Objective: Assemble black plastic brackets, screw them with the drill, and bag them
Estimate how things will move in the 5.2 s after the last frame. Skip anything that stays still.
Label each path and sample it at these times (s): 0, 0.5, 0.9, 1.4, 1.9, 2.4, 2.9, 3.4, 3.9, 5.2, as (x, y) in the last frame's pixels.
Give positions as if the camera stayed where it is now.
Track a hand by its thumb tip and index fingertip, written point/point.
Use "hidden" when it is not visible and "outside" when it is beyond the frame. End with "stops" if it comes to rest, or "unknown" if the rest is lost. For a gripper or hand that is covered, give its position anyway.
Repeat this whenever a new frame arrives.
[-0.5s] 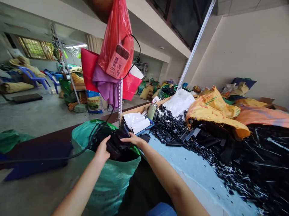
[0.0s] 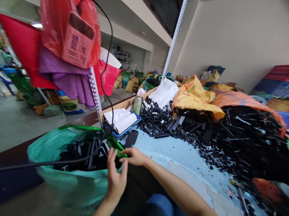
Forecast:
long black plastic bracket body: (162, 136) (162, 136) (166, 147) (181, 170) (197, 184) (201, 190) (198, 188) (199, 190) (197, 180) (196, 167)
small black plastic lever arm: hidden hidden (156, 133) (178, 158) (190, 176) (192, 181) (193, 181) (193, 172) (194, 163) (198, 161)
left hand: (125, 159)/(117, 148) (153, 129)/(151, 130) (158, 135)/(156, 136) (179, 158)/(176, 162) (195, 181)/(193, 179) (195, 182)/(188, 188) (197, 187)/(196, 178) (197, 175)/(198, 170) (196, 166)/(198, 161) (198, 168)/(199, 159)
right hand: (121, 160)/(119, 154) (165, 145)/(164, 140) (171, 150)/(168, 149) (184, 170)/(186, 161) (196, 176)/(196, 174) (201, 189)/(198, 179) (196, 177)/(194, 174) (204, 173)/(196, 166) (206, 175)/(198, 166) (201, 170)/(200, 157)

